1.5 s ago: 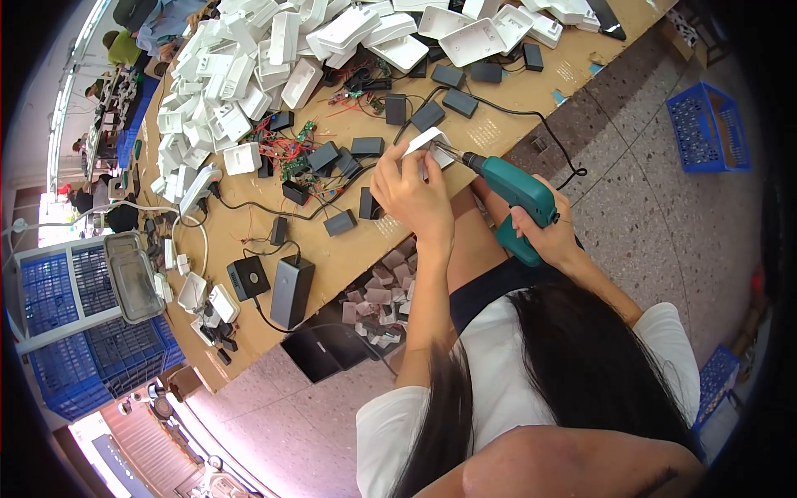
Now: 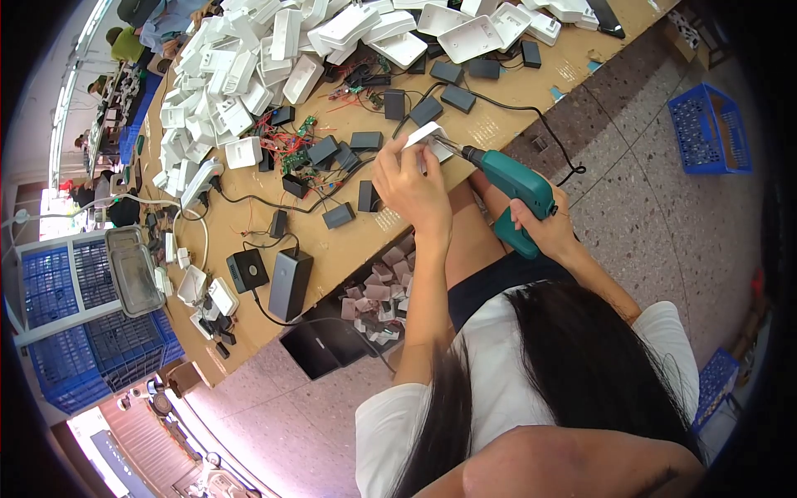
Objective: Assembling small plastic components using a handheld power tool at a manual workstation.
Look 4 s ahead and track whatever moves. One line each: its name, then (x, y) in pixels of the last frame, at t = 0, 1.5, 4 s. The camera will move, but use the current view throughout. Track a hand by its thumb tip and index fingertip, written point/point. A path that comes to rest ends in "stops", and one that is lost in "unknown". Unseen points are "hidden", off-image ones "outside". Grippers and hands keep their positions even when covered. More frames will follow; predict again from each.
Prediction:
teal soldering gun: (516, 183) (529, 203) (528, 207)
left hand: (424, 152)/(419, 150) (432, 162)/(427, 163) (432, 164)/(428, 165)
right hand: (511, 201)/(510, 182) (523, 221)/(524, 209) (522, 223)/(523, 212)

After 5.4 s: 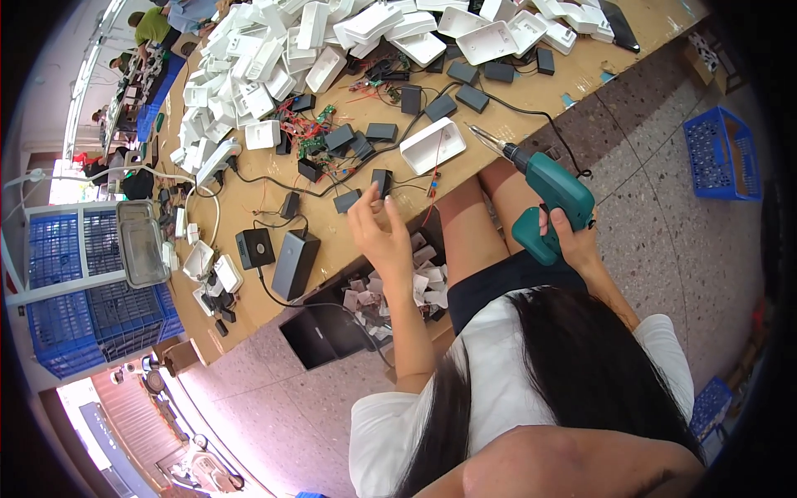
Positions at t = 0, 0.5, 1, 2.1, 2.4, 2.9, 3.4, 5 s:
teal soldering gun: (559, 189) (575, 197) (582, 188) (571, 157) (561, 160) (523, 159) (527, 159) (512, 150)
white plastic case: (432, 147) (432, 147) (432, 147) (432, 147) (436, 136) (437, 130) (440, 127) (438, 123)
small circuit board with red wires: (433, 184) (433, 184) (449, 179) hidden hidden hidden hidden hidden
left hand: (385, 201)/(374, 188) (434, 225)/(446, 208) (447, 219)/(450, 214) (460, 140)/(457, 140) (458, 134)/(453, 138) (444, 129)/(438, 131) (449, 127)/(444, 129) (441, 128)/(437, 127)
right hand: (550, 206)/(542, 199) (568, 216)/(556, 205) (575, 205)/(564, 195) (559, 175)/(556, 178) (551, 176)/(550, 177) (517, 176)/(516, 168) (522, 173)/(523, 166) (503, 168)/(506, 162)

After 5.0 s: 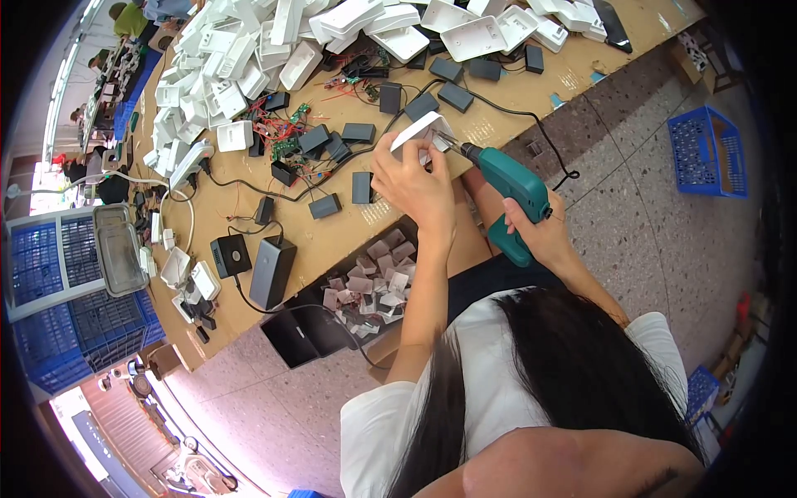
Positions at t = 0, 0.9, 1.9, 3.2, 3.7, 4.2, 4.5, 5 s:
teal soldering gun: (513, 181) (523, 186) (631, 229) (634, 306) (661, 262) (679, 240) (684, 240) (711, 234)
white plastic case: (422, 133) (427, 134) (436, 148) hidden (179, 256) stops
white plastic case: (234, 136) (234, 136) (234, 136) (234, 136) (210, 134) (428, 153) stops
left hand: (429, 149)/(424, 148) (435, 150)/(429, 147) (446, 175)/(439, 174) (131, 287)/(118, 282) (187, 147)/(162, 174) (441, 238)/(434, 167) (264, 181)/(240, 152) (242, 166)/(250, 158)
right hand: (502, 202)/(504, 192) (515, 204)/(516, 202) (619, 249)/(599, 229) (614, 340)/(583, 295) (655, 294)/(625, 260) (674, 269)/(646, 240) (680, 267)/(656, 235) (705, 257)/(682, 232)

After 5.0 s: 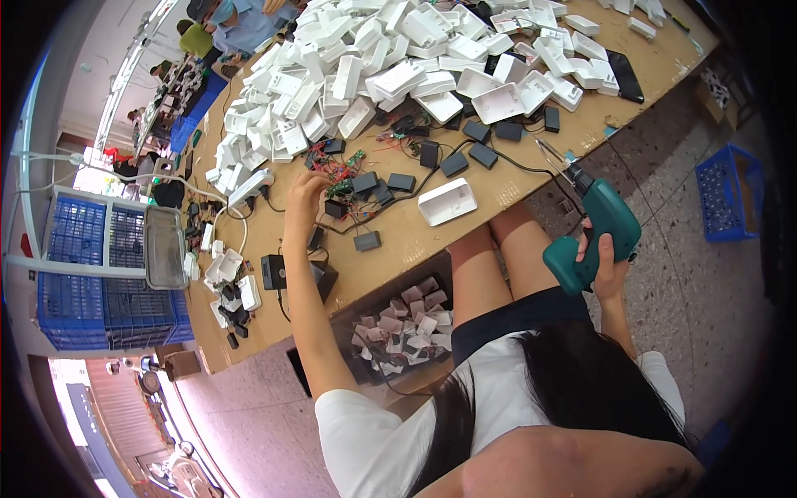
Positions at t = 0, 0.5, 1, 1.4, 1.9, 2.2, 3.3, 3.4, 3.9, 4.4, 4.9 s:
teal soldering gun: (610, 217) (579, 222) (541, 227) (541, 212) (544, 210) (543, 209) (489, 201) (489, 200) (496, 192) stops
white plastic case: (447, 202) (447, 202) (447, 202) (447, 202) (447, 202) (447, 202) (454, 184) (454, 182) (456, 177) stops
left hand: (319, 184)/(325, 180) (360, 202)/(359, 198) (453, 203)/(452, 197) (439, 201)/(435, 198) (447, 211)/(447, 209) (458, 195)/(456, 190) (437, 178)/(434, 176) (437, 177)/(434, 175) (439, 172)/(436, 169) stops
right hand: (603, 232)/(586, 221) (572, 238)/(557, 229) (537, 239)/(529, 237) (541, 218)/(525, 225) (555, 204)/(533, 223) (550, 209)/(529, 220) (483, 210)/(481, 210) (483, 209)/(481, 209) (488, 202)/(485, 203) stops

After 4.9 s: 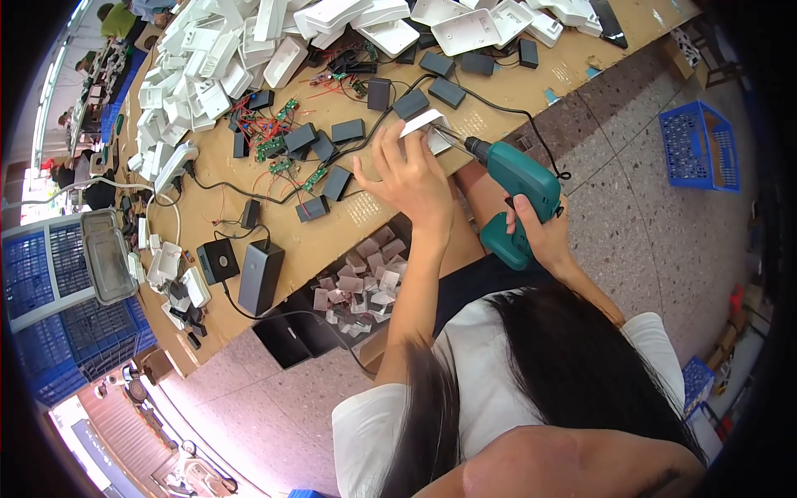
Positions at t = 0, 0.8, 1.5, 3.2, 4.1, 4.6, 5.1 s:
teal soldering gun: (523, 178) (520, 178) (523, 178) (530, 186) (643, 253) (657, 256) (651, 253)
white plastic case: (426, 129) (428, 128) (429, 129) (432, 133) (462, 153) (464, 161) (464, 161)
small circuit board with red wires: hidden hidden hidden hidden hidden (458, 226) (454, 209)
left hand: (422, 139)/(418, 135) (424, 137)/(420, 134) (425, 138)/(421, 136) (427, 142)/(424, 141) (465, 171)/(463, 172) (451, 236)/(462, 218) (469, 267)/(483, 253)
right hand: (514, 198)/(508, 192) (506, 200)/(510, 193) (514, 195)/(510, 199) (516, 208)/(518, 199) (630, 275)/(613, 251) (647, 278)/(629, 256) (640, 276)/(621, 253)

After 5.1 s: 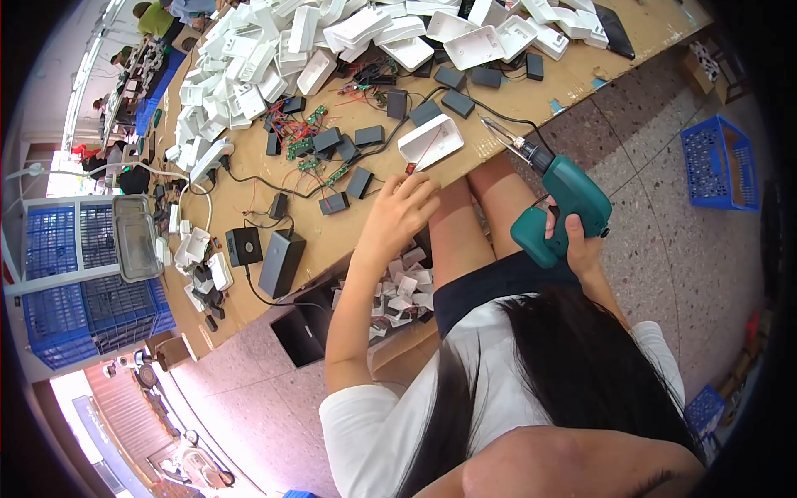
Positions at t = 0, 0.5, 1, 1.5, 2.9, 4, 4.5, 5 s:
teal soldering gun: (577, 194) (571, 180) (566, 161) (532, 161) (490, 143) (491, 149) (496, 150) (497, 152)
white plastic case: (431, 142) (431, 142) (433, 122) (422, 113) stops
left hand: (423, 211)/(433, 200) (419, 205)/(425, 198) (438, 138)/(433, 137) (432, 119)/(426, 122) (417, 123)/(414, 121) stops
right hand: (564, 212)/(551, 199) (558, 196)/(547, 186) (556, 177)/(544, 169) (518, 176)/(519, 170) (482, 157)/(484, 161) (480, 166)/(483, 159) (489, 163)/(488, 169) (490, 164)/(489, 170)

